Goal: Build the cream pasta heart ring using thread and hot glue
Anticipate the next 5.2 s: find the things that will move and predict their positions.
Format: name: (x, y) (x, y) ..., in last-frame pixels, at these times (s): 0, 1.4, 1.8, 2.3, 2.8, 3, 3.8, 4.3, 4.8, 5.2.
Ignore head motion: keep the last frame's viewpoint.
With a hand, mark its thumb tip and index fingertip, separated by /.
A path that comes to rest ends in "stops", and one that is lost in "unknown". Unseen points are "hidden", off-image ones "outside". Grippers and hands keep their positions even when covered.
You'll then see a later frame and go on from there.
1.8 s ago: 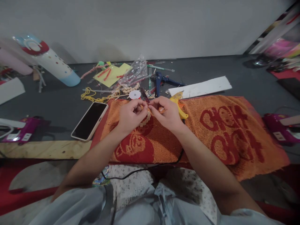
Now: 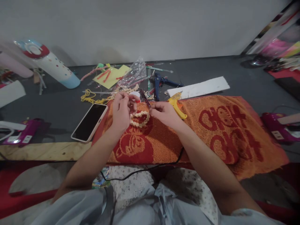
thin red ribbon piece: (141, 105) (142, 111) (143, 110) (147, 104) (148, 101) (148, 103) (148, 106) (148, 108) stops
left hand: (131, 93)/(127, 99) (145, 99)/(138, 102) (141, 102)/(139, 97) (142, 101)/(139, 97) (145, 101)/(138, 96) (144, 101)/(138, 94) (149, 106)/(144, 95) (149, 106)/(145, 95) (154, 112)/(146, 94) (152, 113)/(146, 93)
right hand: (150, 112)/(153, 116) (145, 115)/(140, 117) (145, 113)/(145, 114) (152, 107)/(153, 107) (154, 101)/(154, 102) (153, 100)/(153, 104) (146, 108)/(148, 110) (146, 108)/(147, 109) (148, 109)/(150, 110) (148, 110)/(147, 107)

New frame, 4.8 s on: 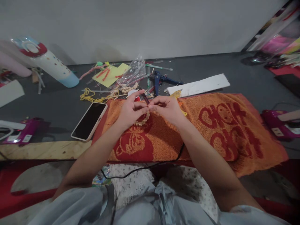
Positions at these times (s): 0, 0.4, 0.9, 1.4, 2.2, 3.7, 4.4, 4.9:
thin red ribbon piece: (149, 107) (149, 107) (150, 104) (149, 105) (150, 104) (151, 106) (154, 99) (152, 103)
left hand: (153, 110)/(146, 92) (152, 111)/(146, 91) (151, 109)/(147, 96) (153, 107)/(149, 109) (153, 108)/(151, 113) (153, 110)/(150, 113) (147, 102)/(141, 105) (154, 107)/(150, 109)
right hand: (147, 107)/(149, 108) (147, 108)/(147, 105) (148, 103)/(151, 107) (148, 105)/(150, 105) (150, 100)/(148, 101) (150, 105)/(151, 106) (159, 93)/(160, 96) (152, 99)/(154, 101)

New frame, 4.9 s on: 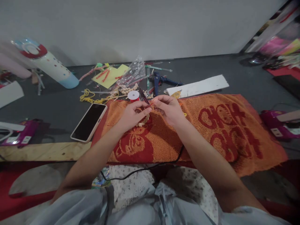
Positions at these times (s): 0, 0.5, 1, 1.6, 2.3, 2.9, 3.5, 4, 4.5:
thin red ribbon piece: (151, 104) (150, 104) (149, 109) (151, 111) (151, 110) (150, 111) (150, 107) (150, 105) (147, 105)
left hand: (153, 108)/(150, 110) (149, 106)/(145, 107) (149, 106)/(145, 110) (153, 110)/(148, 112) (148, 112)/(150, 110) (146, 114)/(148, 113) (147, 109)/(148, 110) (149, 109)/(148, 107) (149, 108)/(145, 109)
right hand: (152, 100)/(154, 102) (152, 102)/(153, 102) (147, 111)/(151, 109) (146, 116)/(149, 115) (148, 110)/(151, 111) (148, 111)/(150, 111) (148, 108)/(150, 109) (149, 102)/(151, 107) (147, 105)/(149, 107)

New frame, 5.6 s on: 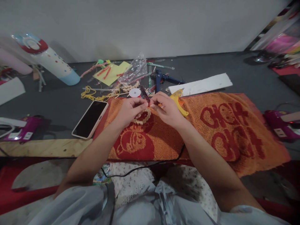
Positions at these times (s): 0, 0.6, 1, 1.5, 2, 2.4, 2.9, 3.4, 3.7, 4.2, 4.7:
thin red ribbon piece: (149, 104) (149, 103) (150, 106) (153, 112) (153, 115) (153, 116) (152, 104) (150, 103) (148, 105) (149, 102) (151, 102)
left hand: (152, 105)/(146, 107) (152, 103)/(148, 106) (150, 104)/(147, 107) (154, 113)/(150, 114) (155, 116)/(153, 114) (154, 117)/(153, 114) (151, 107)/(151, 106) (148, 104)/(149, 104) (147, 105)/(146, 106) (145, 103)/(143, 105) (151, 106)/(151, 101)
right hand: (151, 104)/(153, 108) (150, 103)/(152, 106) (151, 104)/(153, 108) (151, 116)/(151, 116) (153, 121)/(150, 123) (155, 122)/(150, 122) (151, 104)/(153, 107) (149, 104)/(150, 106) (148, 104)/(150, 106) (149, 102)/(150, 104) (150, 101)/(151, 104)

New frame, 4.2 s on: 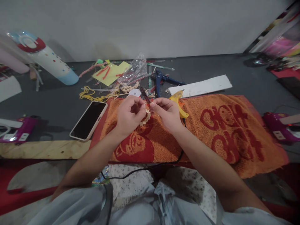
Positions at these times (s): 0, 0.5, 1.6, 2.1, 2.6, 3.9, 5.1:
left hand: (145, 105)/(143, 107) (152, 108)/(151, 103) (152, 108)/(143, 102) (152, 108)/(141, 104) (152, 107)/(140, 103) (147, 109)/(135, 103) (148, 108)/(148, 107)

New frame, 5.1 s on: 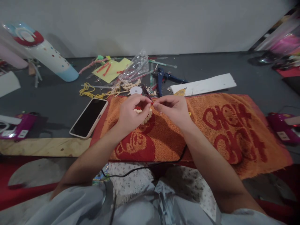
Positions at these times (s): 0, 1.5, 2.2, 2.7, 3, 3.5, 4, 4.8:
left hand: (150, 106)/(150, 105) (147, 108)/(147, 108) (148, 107)/(149, 106) (145, 102)/(146, 103) (148, 104)/(149, 106) (149, 107)/(150, 105) (147, 108)/(147, 108) (147, 108)/(147, 108)

